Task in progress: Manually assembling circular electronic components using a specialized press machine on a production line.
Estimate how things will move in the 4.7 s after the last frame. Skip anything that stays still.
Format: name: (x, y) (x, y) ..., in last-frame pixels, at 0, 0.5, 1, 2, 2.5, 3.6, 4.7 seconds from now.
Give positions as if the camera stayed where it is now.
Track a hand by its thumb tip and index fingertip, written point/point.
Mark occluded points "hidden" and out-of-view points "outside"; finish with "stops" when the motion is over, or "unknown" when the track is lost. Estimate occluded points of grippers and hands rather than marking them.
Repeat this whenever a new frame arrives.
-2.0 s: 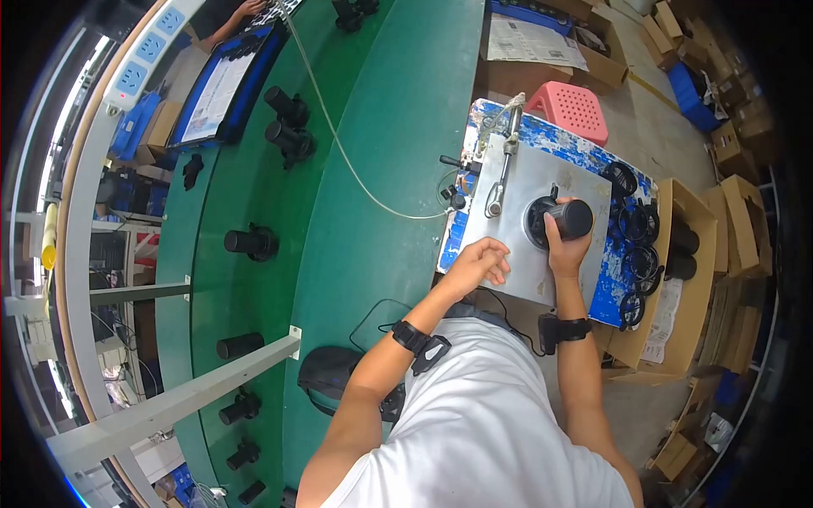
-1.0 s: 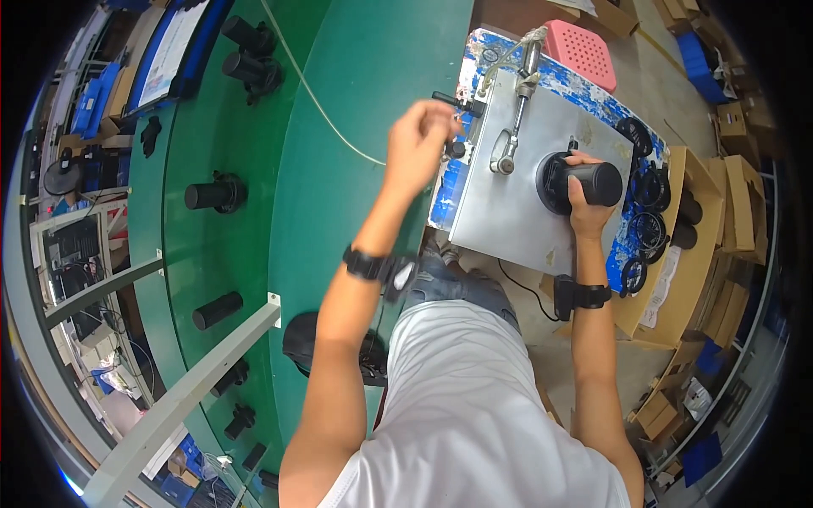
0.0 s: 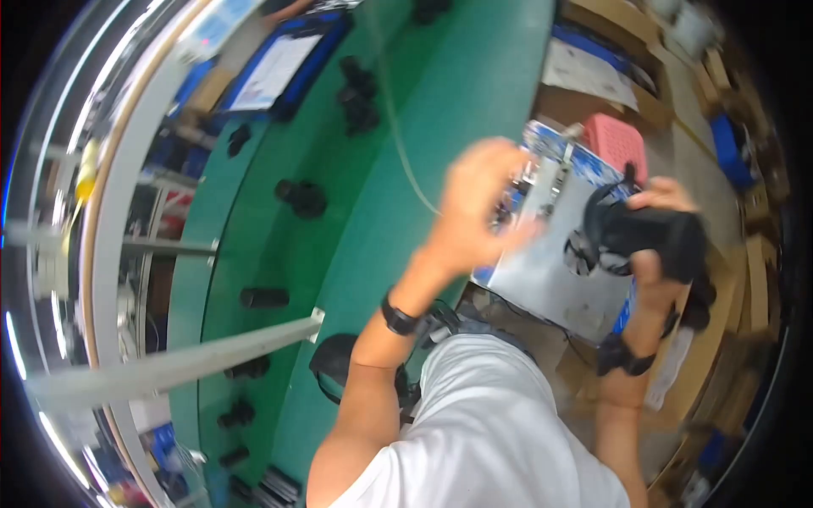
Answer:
black cylinder with ring base: (642, 235) (285, 220) (302, 225) (319, 249) stops
left hand: (530, 212)/(526, 161) (309, 212)/(288, 218) (293, 206)/(273, 198) (449, 329)/(459, 326) (432, 333)/(439, 329) (501, 378)/(509, 372) (497, 365)/(497, 356)
right hand: (649, 265)/(666, 209) (572, 338)/(570, 318) (488, 430)/(494, 429) (515, 459)/(518, 462) (521, 454)/(521, 453) (537, 388)/(538, 390) (516, 412)/(516, 407)

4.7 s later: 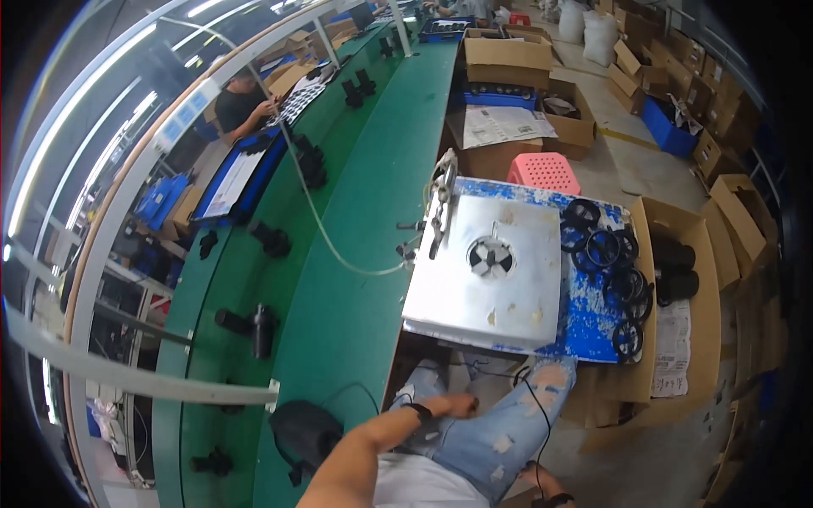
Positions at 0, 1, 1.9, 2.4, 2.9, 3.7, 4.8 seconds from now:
black cylinder housing: (235, 323) (235, 323) (235, 323) (235, 306) (235, 291) (309, 304) (313, 298)
left hand: (475, 419)/(475, 412) (497, 395)/(503, 373) (368, 357)/(374, 349) (263, 273)/(257, 267) (241, 290)/(230, 271) (315, 301)/(300, 280) (433, 385)/(433, 359)
right hand: (520, 466)/(519, 461) outside/(548, 496) (543, 429)/(540, 418) (602, 312)/(600, 306) (586, 327)/(586, 321) (583, 326)/(589, 310) (581, 294)/(588, 286)

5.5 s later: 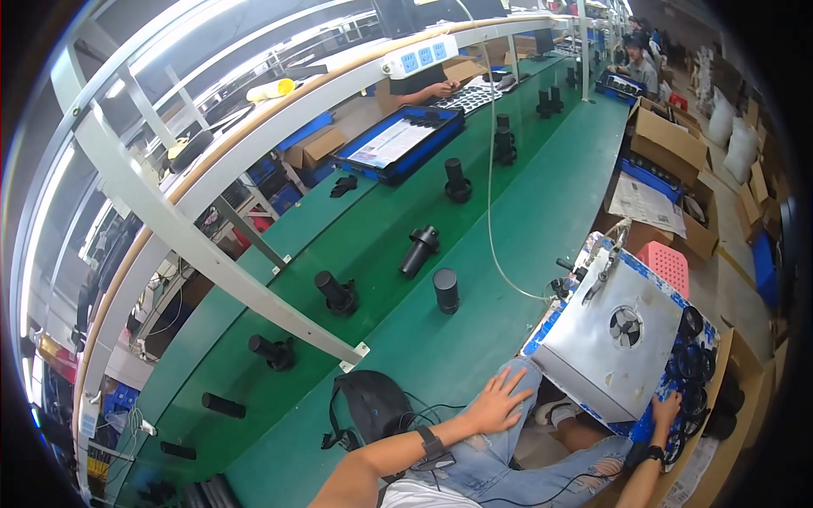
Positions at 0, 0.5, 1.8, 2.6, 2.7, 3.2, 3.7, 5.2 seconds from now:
black plastic ring frame: hidden hidden (577, 390) (583, 412) (563, 418) (527, 432) (549, 439) (631, 333)
left hand: (517, 413)/(532, 390) (516, 415)/(530, 391) (577, 368)/(580, 359) (580, 385)/(582, 381) (566, 388)/(567, 387) (530, 423)/(536, 408) (547, 442)/(567, 414) (620, 325)/(624, 301)
right hand: (660, 399)/(675, 389) (664, 402)/(679, 389) (610, 419)/(618, 401) (590, 415)/(596, 392) (568, 416)/(578, 400) (521, 438)/(534, 428) (550, 442)/(565, 433) (618, 355)/(647, 318)

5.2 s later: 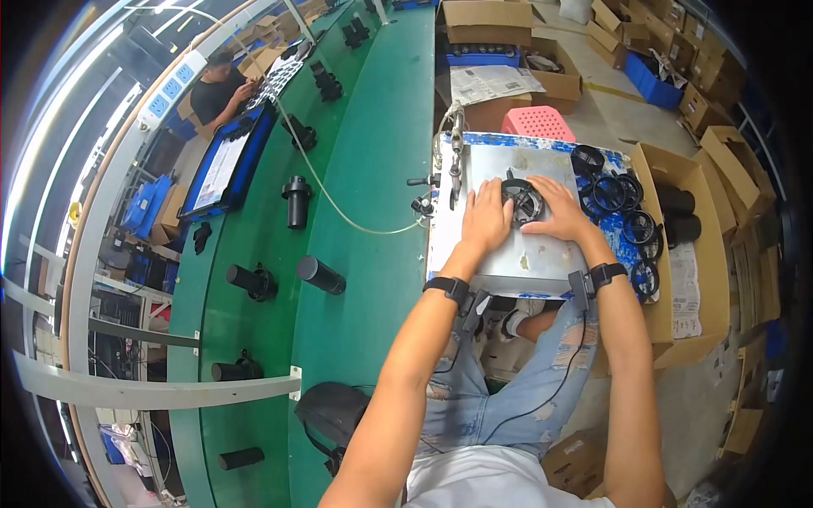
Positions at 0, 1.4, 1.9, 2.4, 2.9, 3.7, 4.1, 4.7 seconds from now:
left hand: (504, 203)/(494, 178) (500, 204)/(497, 177) (501, 205)/(502, 174) (498, 202)/(512, 172) (503, 202)/(509, 171) (499, 203)/(508, 171) (499, 203)/(507, 173) (501, 206)/(487, 179)
right hand: (520, 230)/(530, 180) (518, 229)/(520, 204) (515, 227)/(522, 201) (515, 228)/(519, 202) (517, 231)/(518, 205) (512, 230)/(520, 205) (516, 231)/(522, 199) (516, 232)/(524, 176)

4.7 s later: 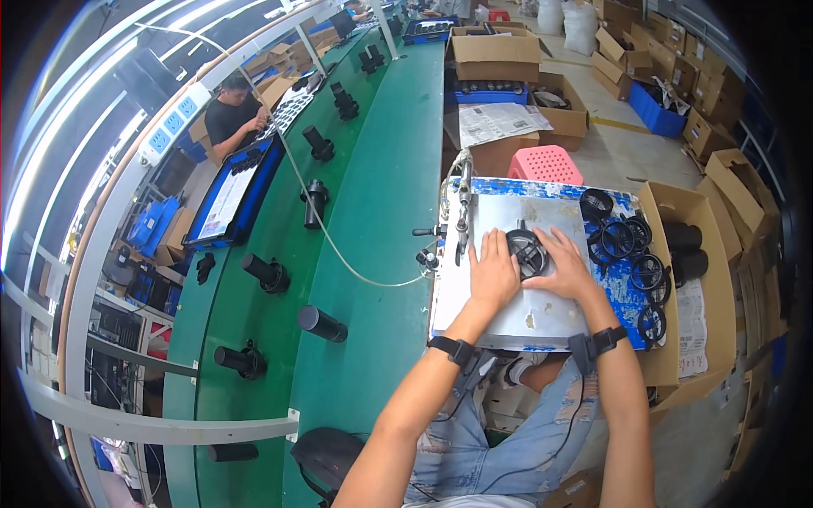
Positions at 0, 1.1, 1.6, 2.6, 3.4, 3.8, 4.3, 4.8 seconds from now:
black cylinder housing: (323, 324) (323, 324) (323, 324) (323, 324) (323, 324) (325, 328) (459, 365) (549, 308)
left hand: (515, 259)/(501, 231) (510, 257)/(502, 233) (418, 211)/(416, 210) (532, 273)/(530, 259) (515, 292)/(515, 276) (330, 307)/(313, 296) (460, 319)/(464, 307) (496, 330)/(534, 308)
right hand: (528, 287)/(539, 228) (517, 283)/(539, 229) (515, 281)/(540, 227) (544, 236)/(551, 218) (539, 250)/(551, 245) (551, 268)/(551, 263) (487, 323)/(445, 325) (607, 292)/(561, 248)

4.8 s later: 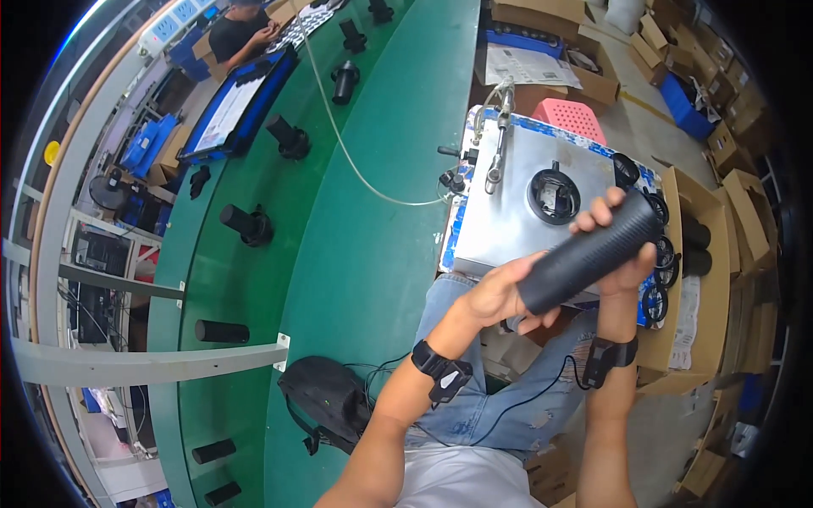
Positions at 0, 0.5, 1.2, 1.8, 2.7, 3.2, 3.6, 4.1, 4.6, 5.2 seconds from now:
black cylinder housing: (589, 253) (593, 242) (575, 177) (569, 177) (569, 179) (567, 175) (569, 176) (571, 178) (687, 137) (265, 193)
black plastic ring frame: (554, 196) (554, 196) (554, 196) (554, 196) (554, 196) (554, 196) (554, 196) (554, 196) (645, 124) (277, 214)
black valve lever: (448, 151) (448, 151) (448, 151) (448, 151) (448, 151) (448, 151) (452, 152) (454, 155) (470, 145) hidden
left hand: (535, 265)/(568, 251) (525, 243)/(566, 262) (513, 288)/(532, 293) (516, 291)/(534, 298) (521, 296)/(534, 298) (479, 244)/(499, 242) (449, 140)/(445, 135) (450, 149)/(441, 154) (453, 116)/(451, 106) (278, 191)/(256, 186)
right hand: (652, 250)/(610, 194) (651, 250)/(625, 199) (562, 175)/(572, 158) (561, 178)/(561, 154) (566, 190)/(560, 160) (559, 163)/(568, 142) (564, 165)/(566, 145) (563, 165)/(572, 149) (687, 143)/(678, 116) (648, 244)/(649, 229)

